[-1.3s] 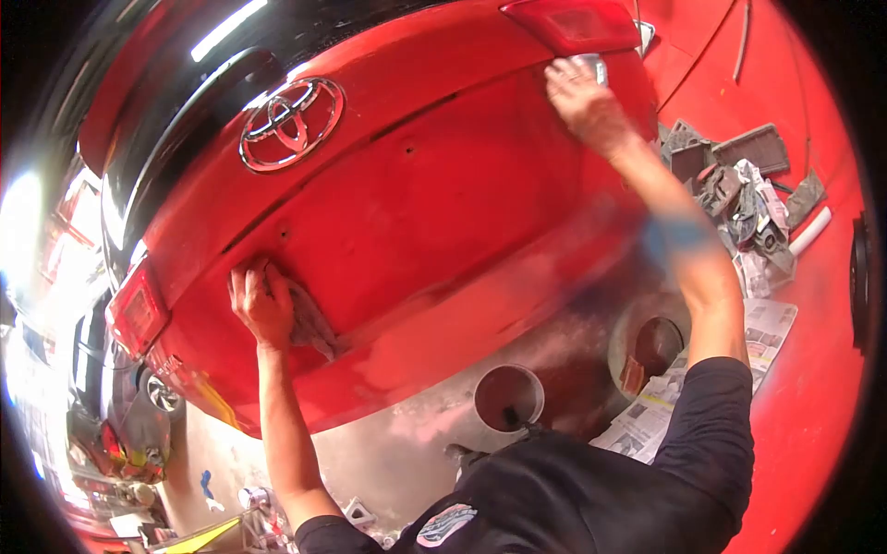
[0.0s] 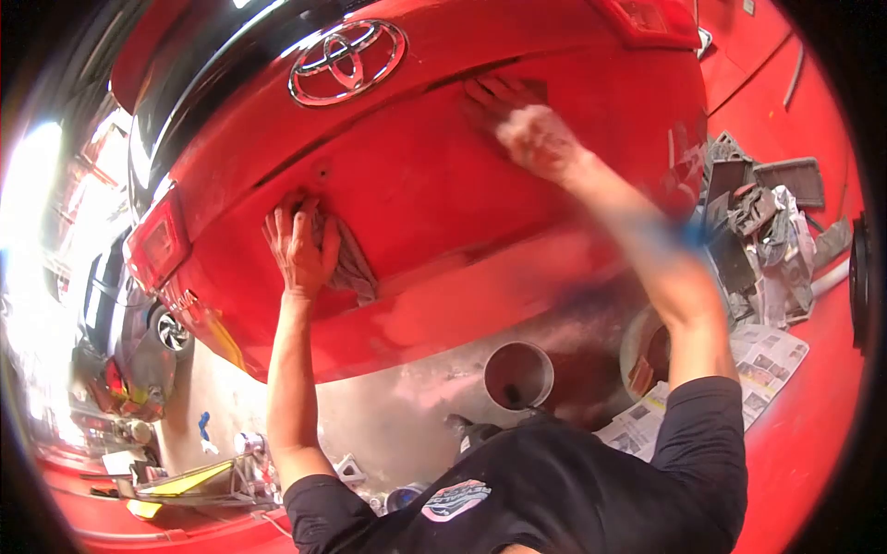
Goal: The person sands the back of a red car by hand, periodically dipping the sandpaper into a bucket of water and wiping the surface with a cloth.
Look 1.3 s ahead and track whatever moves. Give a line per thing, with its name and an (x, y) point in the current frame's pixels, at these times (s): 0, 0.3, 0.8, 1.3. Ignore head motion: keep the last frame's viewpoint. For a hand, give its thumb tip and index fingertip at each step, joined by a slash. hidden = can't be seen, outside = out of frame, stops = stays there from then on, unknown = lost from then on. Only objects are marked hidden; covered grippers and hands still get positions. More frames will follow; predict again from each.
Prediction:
sheet of sandpaper: (516, 101) (508, 107) (607, 100) (509, 153)
right hand: (529, 115)/(529, 114) (492, 132)/(470, 117) (556, 122)/(558, 128) (496, 173)/(503, 187)

